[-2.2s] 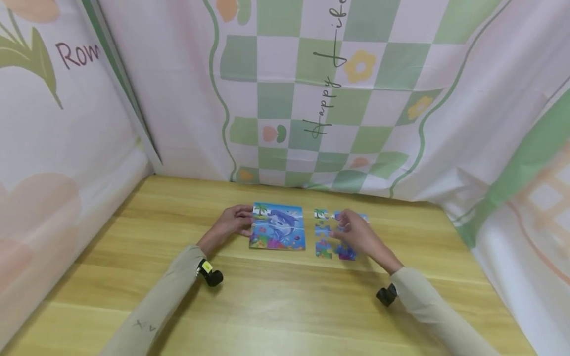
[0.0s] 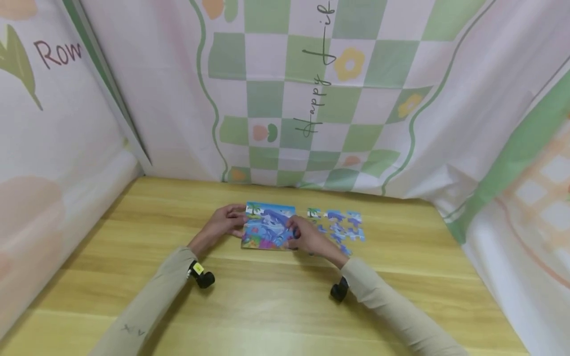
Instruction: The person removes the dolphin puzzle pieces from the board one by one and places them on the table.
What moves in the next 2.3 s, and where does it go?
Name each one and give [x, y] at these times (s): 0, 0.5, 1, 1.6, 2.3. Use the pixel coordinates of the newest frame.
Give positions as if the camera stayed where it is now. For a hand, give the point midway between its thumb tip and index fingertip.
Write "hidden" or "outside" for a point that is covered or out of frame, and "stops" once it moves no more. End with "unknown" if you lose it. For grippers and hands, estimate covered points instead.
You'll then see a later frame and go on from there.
blue corner jigsaw piece: [286, 240] [288, 240] [296, 238] [336, 243] [361, 251]
right hand: [297, 236] [301, 231] [309, 230] [348, 232] [373, 242]

